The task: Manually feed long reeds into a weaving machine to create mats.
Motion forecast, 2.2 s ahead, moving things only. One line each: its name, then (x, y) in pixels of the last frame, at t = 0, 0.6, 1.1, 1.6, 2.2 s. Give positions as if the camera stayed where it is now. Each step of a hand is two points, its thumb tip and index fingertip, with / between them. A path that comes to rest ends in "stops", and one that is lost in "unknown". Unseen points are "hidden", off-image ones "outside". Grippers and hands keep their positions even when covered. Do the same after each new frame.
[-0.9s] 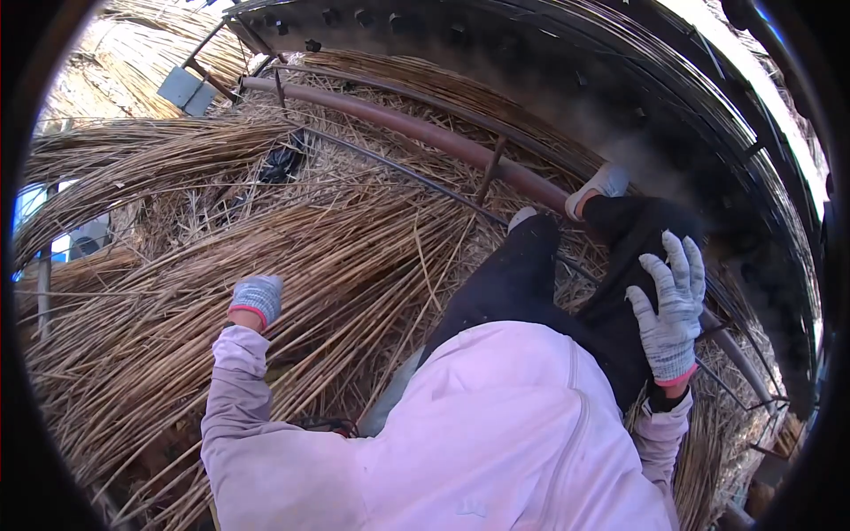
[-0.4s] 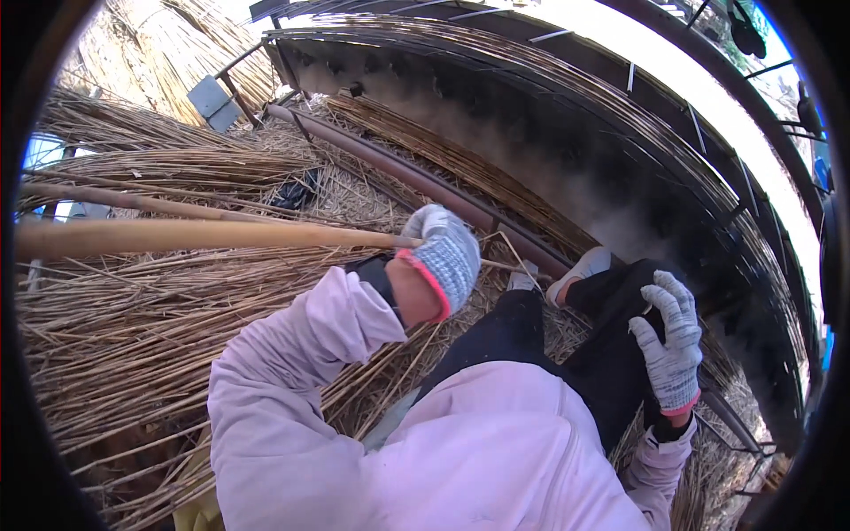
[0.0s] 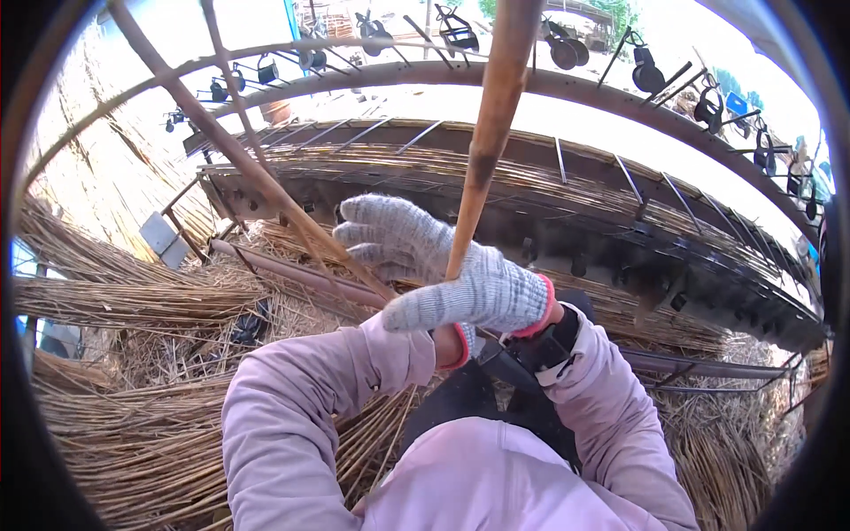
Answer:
small bunch of long reeds: (467, 219) (600, 204) (590, 217) (610, 296) (471, 326)
bent broken reed: hidden (462, 233) (287, 219) hidden hidden
left hand: (462, 344)/(464, 330) (486, 309)/(473, 236) (207, 127)/(249, 86) (138, 433)/(151, 439) (440, 287)/(488, 290)
right hand: (402, 339)/(362, 210) (537, 209)/(508, 209) (505, 235)/(497, 265) (769, 229)/(751, 213) (609, 315)/(576, 333)

